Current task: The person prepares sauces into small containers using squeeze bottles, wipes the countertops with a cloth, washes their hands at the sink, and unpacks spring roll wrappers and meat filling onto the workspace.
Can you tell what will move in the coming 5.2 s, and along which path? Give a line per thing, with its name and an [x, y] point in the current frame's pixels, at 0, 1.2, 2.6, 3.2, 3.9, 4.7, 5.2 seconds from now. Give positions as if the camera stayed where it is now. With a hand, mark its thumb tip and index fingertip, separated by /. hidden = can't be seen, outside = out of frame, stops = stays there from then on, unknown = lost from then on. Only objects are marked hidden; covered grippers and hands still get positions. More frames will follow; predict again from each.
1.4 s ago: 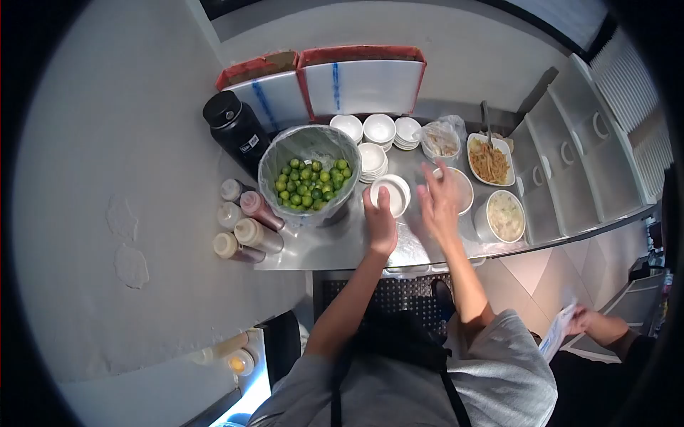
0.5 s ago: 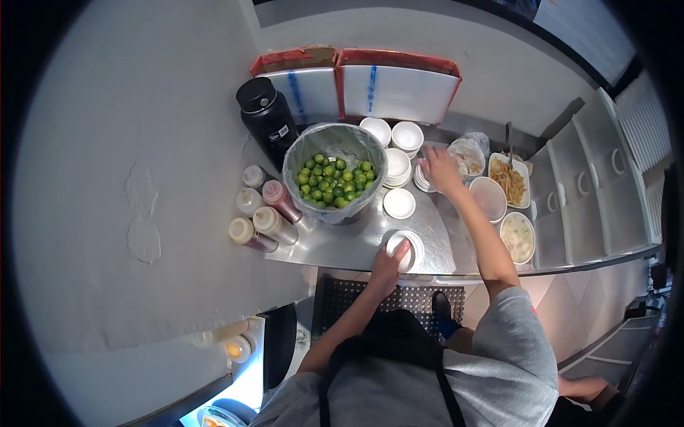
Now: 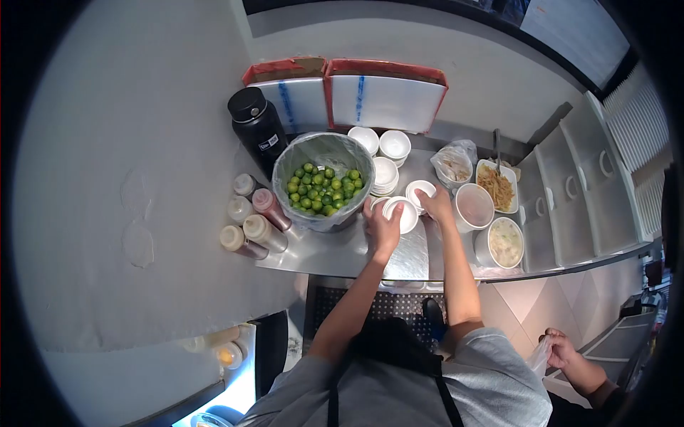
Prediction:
stack of small white bowls: [400, 215] [397, 225] [398, 233] [397, 234] [394, 240] hidden hidden
stack of small white sauce dishes: [420, 195] [389, 208] [382, 223] [378, 226] [372, 236] hidden hidden
stack of small white bowls: [394, 146] [394, 146] [402, 151] [394, 149] [400, 148] [318, 413] outside
left hand: [397, 204]/[381, 198] [364, 197]/[395, 198] [359, 212]/[392, 212] [359, 213]/[392, 213] [354, 219]/[388, 219] [317, 366]/[333, 352] outside
right hand: [417, 193]/[427, 187] [405, 185]/[404, 183] [405, 145]/[411, 141] [378, 143]/[405, 138] [394, 148]/[414, 135] [342, 406]/[300, 411] outside

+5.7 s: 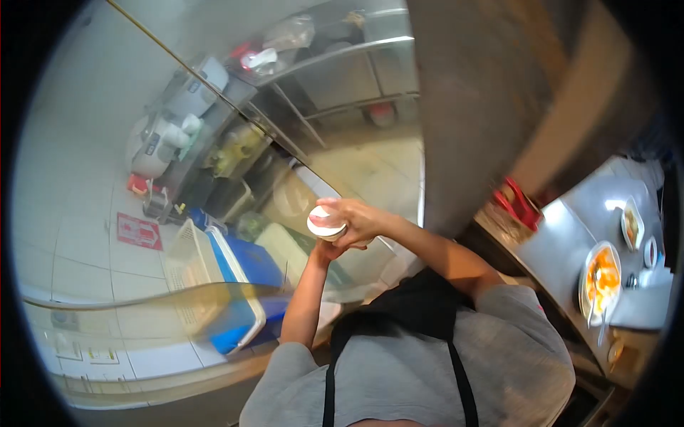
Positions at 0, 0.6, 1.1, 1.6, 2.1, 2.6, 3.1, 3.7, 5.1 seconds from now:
stack of small white bowls: hidden hidden hidden hidden hidden [609, 123] [646, 174] hidden hidden
stack of small white bowls: [327, 223] [255, 84] [355, 18] [472, 45] [561, 82] [623, 138] [656, 192] hidden hidden
left hand: [328, 218]/[347, 209] [253, 87]/[272, 89] [355, 24]/[372, 31] [478, 56]/[473, 71] [568, 91]/[559, 101] [620, 123]/[613, 130] [650, 167]/[647, 179] unknown
right hand: [336, 246]/[312, 216] [261, 89]/[246, 73] [356, 20]/[346, 5] [463, 40]/[477, 29] [558, 71]/[576, 76] [625, 130]/[625, 135] [660, 187]/[659, 192] unknown

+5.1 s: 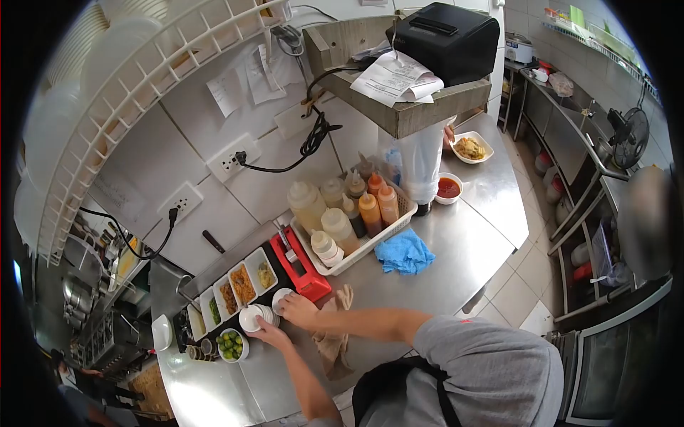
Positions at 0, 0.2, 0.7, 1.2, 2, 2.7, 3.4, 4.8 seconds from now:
small white bowl: hidden hidden [349, 322] [454, 261] [445, 264] stops
small white sauce dish: hidden hidden hidden hidden [249, 356] [202, 342] [265, 308] [479, 207]
left hand: [255, 317]/[245, 322] [249, 321]/[238, 323] [314, 340]/[311, 332] [276, 321]/[267, 312] [243, 365]/[246, 357] [211, 344]/[193, 338] [278, 320]/[253, 298] [354, 215]/[331, 204]
right hand: [287, 317]/[284, 310] [285, 319]/[285, 311] [358, 334]/[356, 328] [454, 277]/[452, 271] [254, 316]/[247, 310] [206, 308]/[205, 305] [263, 311]/[261, 308] [486, 203]/[486, 193]

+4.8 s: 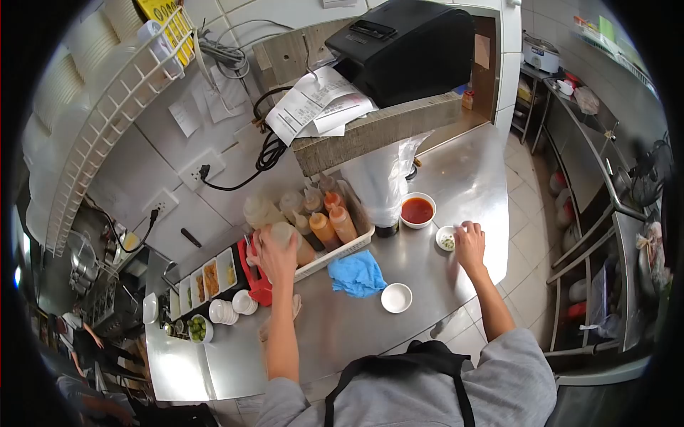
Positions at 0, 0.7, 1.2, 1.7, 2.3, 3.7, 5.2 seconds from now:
small white sauce dish: [447, 239] [447, 244] [447, 244] [452, 231] [454, 211] [451, 196] [451, 196]
wide squeeze bottle of pale orange sauce: [290, 242] [486, 324] [473, 274] [486, 234] [491, 205] [481, 206] [293, 244]
left hand: [294, 237]/[269, 225] [480, 356]/[497, 318] [469, 278]/[459, 248] [460, 243]/[444, 222] [463, 221]/[447, 204] [452, 251]/[439, 231] [295, 243]/[267, 226]
right hand: [456, 235]/[458, 225] [454, 339]/[504, 317] [470, 296]/[489, 262] [502, 237]/[487, 220] [490, 205]/[482, 194] [483, 217]/[488, 186] [366, 284]/[361, 276]

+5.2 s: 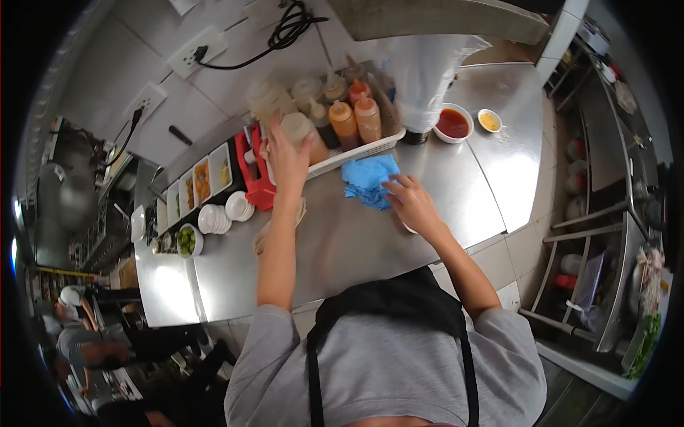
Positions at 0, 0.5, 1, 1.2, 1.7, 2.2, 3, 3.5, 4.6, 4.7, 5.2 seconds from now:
small white sauce dish: [489, 121] [489, 121] [489, 121] [489, 121] [489, 121] [494, 124] [485, 113] [480, 109] stops
large squeeze bottle of brown sauce: [270, 104] [270, 104] [270, 104] [270, 104] [270, 104] [270, 104] [270, 104] [270, 104] [270, 104] [270, 104] [213, 98]
beige cloth: [265, 235] [298, 261] [317, 236] [323, 262] [516, 185] [516, 176] [513, 126] [528, 137] [337, 236] stops
left hand: [311, 136]/[278, 113] [287, 249]/[289, 247] [316, 264]/[315, 254] [284, 246]/[288, 240] [458, 162]/[461, 147] [491, 138]/[503, 111] [478, 125]/[492, 97] [457, 183]/[474, 143] [228, 231]/[225, 225] [235, 228]/[233, 221] [253, 241]/[249, 229]
right hand: [390, 196]/[386, 185] [297, 253]/[291, 231] [310, 238]/[300, 217] [338, 280]/[322, 272] [503, 189]/[513, 179] [511, 181]/[516, 169] [499, 118]/[503, 108] [521, 140]/[527, 130] [308, 158]/[307, 149] [268, 116]/[273, 90] [198, 113]/[186, 58]

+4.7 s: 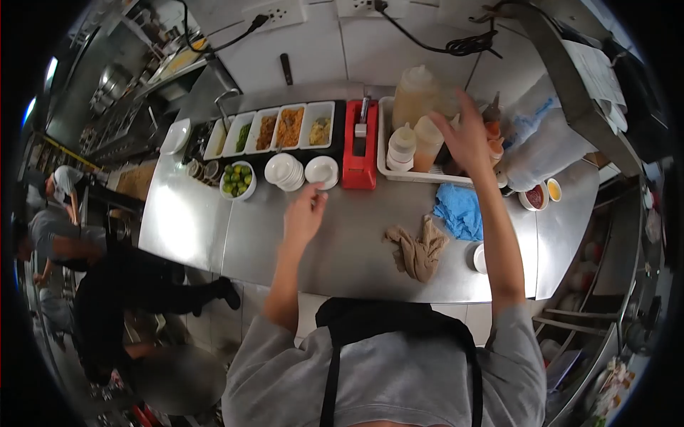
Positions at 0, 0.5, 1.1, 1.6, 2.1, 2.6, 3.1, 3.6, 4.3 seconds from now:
small white bowl: [482, 258] [482, 258] [485, 258] [502, 254] stops
large squeeze bottle of brown sauce: [415, 97] [419, 65] [526, 274] [551, 282] [561, 276] [559, 285] [531, 303] [500, 257] [400, 59]
left hand: [325, 196]/[322, 187] [354, 222]/[354, 207] [474, 285]/[471, 256] [494, 279]/[494, 247] [499, 275]/[493, 244] [483, 278]/[473, 249] [483, 297]/[489, 278] [502, 272]/[497, 227] [422, 68]/[365, 47]
right hand: [436, 112]/[451, 92] [413, 70]/[442, 13] [525, 279]/[530, 229] [522, 294]/[535, 257] [533, 288]/[542, 257] [532, 294]/[544, 264] [515, 299]/[538, 274] [524, 271]/[544, 241] [493, 264]/[531, 250]

